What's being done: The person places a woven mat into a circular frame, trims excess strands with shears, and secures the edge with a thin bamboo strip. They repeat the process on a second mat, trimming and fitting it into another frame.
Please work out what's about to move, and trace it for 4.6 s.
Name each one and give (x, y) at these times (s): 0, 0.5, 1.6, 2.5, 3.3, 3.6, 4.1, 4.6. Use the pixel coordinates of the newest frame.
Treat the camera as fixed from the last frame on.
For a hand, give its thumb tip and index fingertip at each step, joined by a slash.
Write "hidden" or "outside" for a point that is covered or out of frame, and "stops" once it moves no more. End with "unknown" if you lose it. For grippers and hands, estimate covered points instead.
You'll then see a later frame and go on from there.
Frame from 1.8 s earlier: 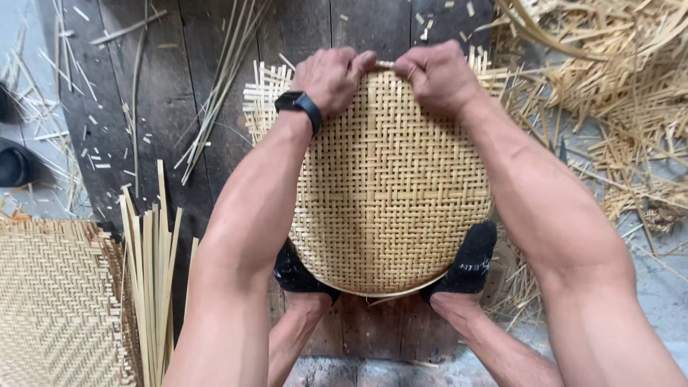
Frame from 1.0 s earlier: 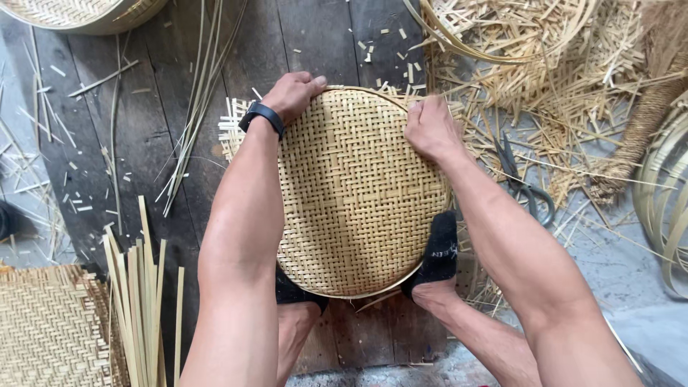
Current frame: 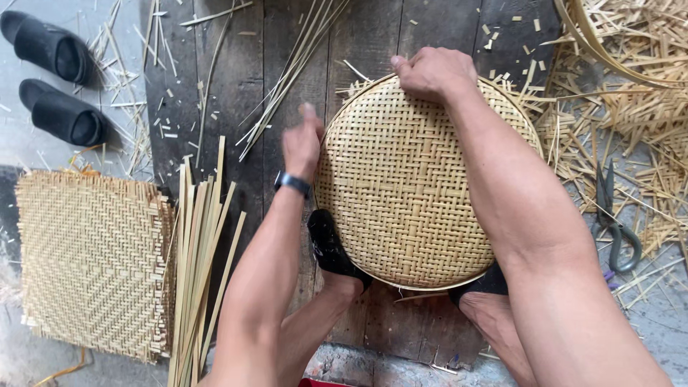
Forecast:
woven bamboo basket with round rim: (421, 183) (425, 181) (417, 177) (422, 195) (437, 211) (435, 208) (437, 211) (427, 208)
round wooden mold with handle: hidden hidden hidden (422, 197) (435, 211) (432, 210) (433, 214) (425, 209)
left hand: (312, 94)/(328, 116) (317, 114)/(308, 110) (303, 142)/(322, 139) (348, 179)/(319, 166) (411, 212)/(403, 171) (432, 132)/(411, 87) (439, 144)/(418, 105) (406, 229)/(372, 186)
right hand: (389, 58)/(406, 69) (467, 74)/(472, 53) (572, 136)/(538, 167) (500, 193)/(535, 178) (449, 217)/(490, 177) (501, 152)/(537, 126) (469, 147)/(504, 141) (580, 240)/(626, 232)

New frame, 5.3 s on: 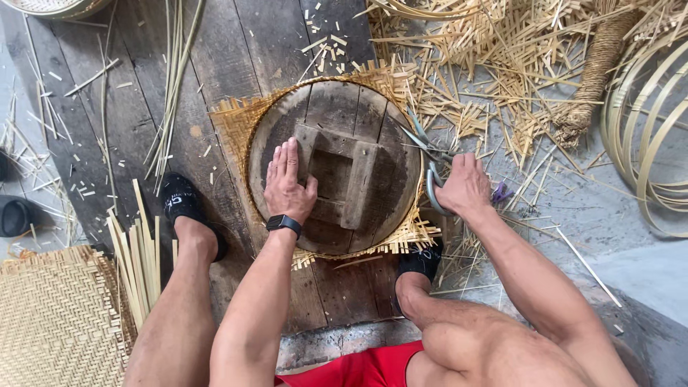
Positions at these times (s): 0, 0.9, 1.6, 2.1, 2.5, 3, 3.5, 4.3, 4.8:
large metal shears: (433, 157) (444, 168) (430, 126) (426, 127) (409, 103) (419, 123) (409, 106) (430, 125) (415, 116)
left hand: (308, 177)/(291, 137) (319, 172)/(259, 170) (320, 188)/(265, 176) (315, 187)/(264, 163) (313, 189)/(263, 160) (308, 180)/(272, 135) (306, 181)/(273, 131) (318, 188)/(263, 175) (316, 190)/(263, 173)
right hand: (431, 177)/(459, 165) (439, 177)/(462, 171) (439, 135)/(451, 128) (428, 139)/(453, 143) (424, 113)/(439, 109) (432, 139)/(447, 126) (431, 109)/(438, 107) (448, 130)/(457, 132) (432, 121)/(448, 118)

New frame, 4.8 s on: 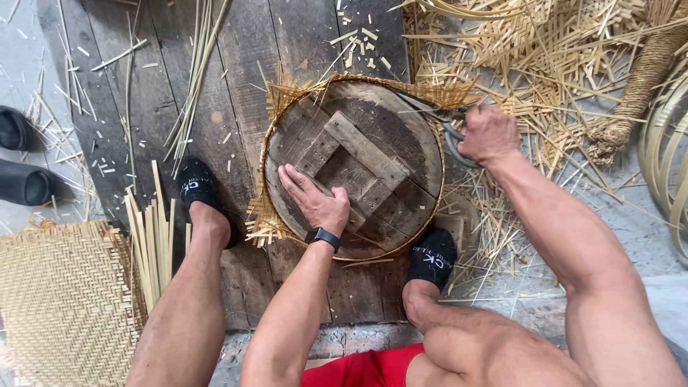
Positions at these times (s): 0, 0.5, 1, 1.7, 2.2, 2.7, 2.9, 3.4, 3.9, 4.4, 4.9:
large metal shears: (443, 118) (439, 113) (430, 115) (433, 115) (449, 130) (431, 117) (406, 101) (432, 130) (411, 106) (429, 120) (445, 133)
woven bamboo offcut strip: hidden hidden hidden hidden hidden hidden (434, 86) (470, 120) (477, 84) (506, 149) (476, 181)
left hand: (333, 187)/(283, 165) (327, 188)/(281, 156) (324, 188)/(288, 142) (325, 189)/(287, 149) (320, 185)/(305, 134) (322, 181)/(310, 131) (321, 184)/(310, 131) (328, 181)/(270, 175) (329, 200)/(281, 181) (322, 194)/(283, 159) (318, 189)/(292, 142)
right hand: (460, 125)/(477, 124) (462, 123)/(473, 123) (449, 130)/(461, 121) (449, 123)/(465, 123) (452, 135)/(471, 139) (431, 128)/(468, 126) (417, 108)/(447, 90) (453, 136)/(452, 129) (430, 126)/(449, 138) (437, 124)/(459, 117) (450, 138)/(470, 134)

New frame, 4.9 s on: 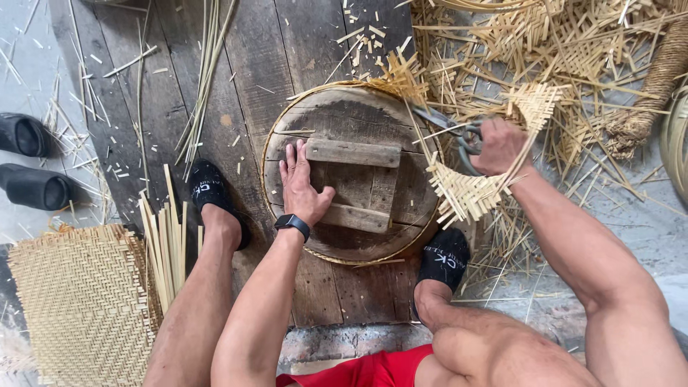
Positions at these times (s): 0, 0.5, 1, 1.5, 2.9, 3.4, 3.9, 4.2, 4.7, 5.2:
woven bamboo basket with round rim: (353, 173) (352, 173) (354, 179) (354, 178) (350, 184) (351, 186) (349, 192) (349, 187) (352, 181) (355, 166)
round wooden mold with handle: (351, 175) (351, 176) (353, 181) (353, 180) (349, 185) (350, 189) (349, 193) (347, 190) (349, 184) (350, 170)
large metal shears: (456, 129) (431, 102) (441, 112) (415, 100) (611, 2) (505, 142) stops
woven bamboo offcut strip: (489, 177) (477, 157) (500, 173) (487, 146) (627, 54) hidden hidden hidden hidden hidden
left hand: (327, 188)/(301, 142) (327, 188)/(301, 141) (326, 189)/(319, 137) (328, 189)/(322, 135) (332, 187)/(330, 153) (349, 105)/(345, 89) (390, 116)/(375, 109) (336, 91)/(323, 104) (294, 113)/(288, 116) (267, 171)/(269, 173)
right hand: (462, 133)/(482, 129) (433, 105)/(455, 95) (456, 122)/(476, 107) (428, 114)/(454, 94) (576, 10)/outside (461, 173)/(471, 162) (427, 186)/(434, 191) (427, 198)/(436, 195) (432, 198)/(433, 196) (434, 186)/(436, 181)

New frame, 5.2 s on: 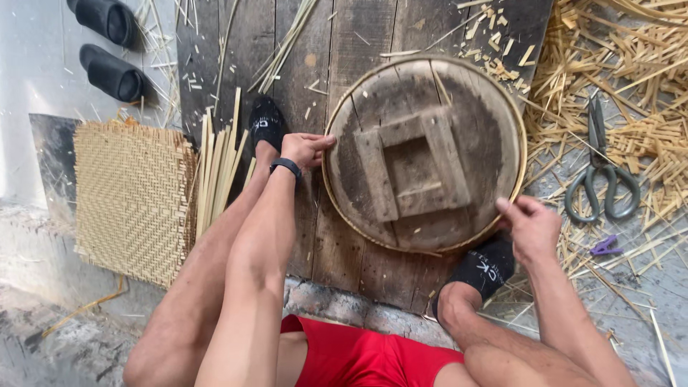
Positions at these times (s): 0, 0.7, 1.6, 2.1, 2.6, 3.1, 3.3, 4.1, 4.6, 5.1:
woven bamboo basket with round rim: (424, 155) (422, 145) (416, 156) (395, 154) (390, 148) (414, 143) stops
round wooden mold with handle: (420, 157) (419, 146) (422, 157) (602, 182) outside outside stops
thin bamboo hoop: hidden hidden hidden hidden hidden outside outside (534, 115) (494, 130) (447, 130)
left hand: (334, 131)/(334, 134) (376, 226)/(370, 228) (320, 224)/(335, 206) (292, 192)/(304, 180) (295, 177)/(304, 169) (310, 150)/(312, 146) (326, 177)/(298, 173) (346, 75)/(347, 58) (372, 144)/(357, 126) (441, 185)/(436, 163)
right hand: (500, 201)/(503, 197) (498, 205)/(507, 206) (378, 197)/(401, 156) (575, 242)/(613, 192) (660, 209)/outside (606, 84)/(671, 36) (632, 32)/(640, 18) (601, 242)/(594, 232) (585, 224)/(580, 213) (589, 217)/(579, 208)

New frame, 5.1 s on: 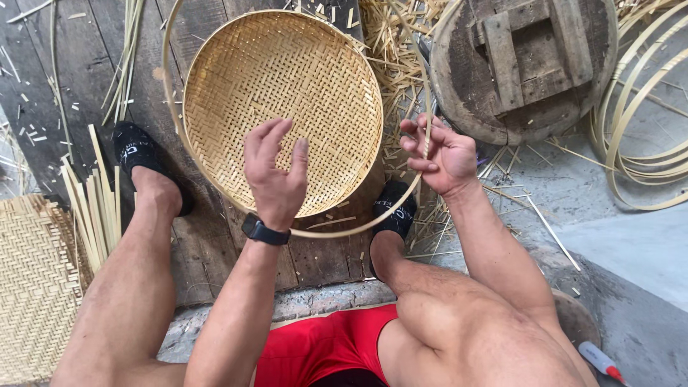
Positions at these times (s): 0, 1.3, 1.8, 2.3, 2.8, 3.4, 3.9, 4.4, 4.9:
thin bamboo hoop: (298, 91) (316, 163) (300, 193) (279, 201) (295, 201) (294, 211) (285, 229) (264, 165) (243, 176)
left hand: (305, 139)/(292, 120) (318, 48)/(319, 37) (309, 225)/(301, 233) (296, 244)/(304, 247) (310, 244)/(316, 244) (299, 245)/(297, 251) (302, 261)/(311, 261) (279, 228)/(287, 198) (262, 240)/(262, 215)
right hand: (434, 128)/(424, 123) (467, 96)/(455, 30) (331, 239)/(310, 213) (323, 239)/(321, 220) (333, 243)/(330, 223) (325, 248)/(306, 222) (318, 253)/(309, 227) (326, 217)/(324, 191) (402, 182)/(406, 158)

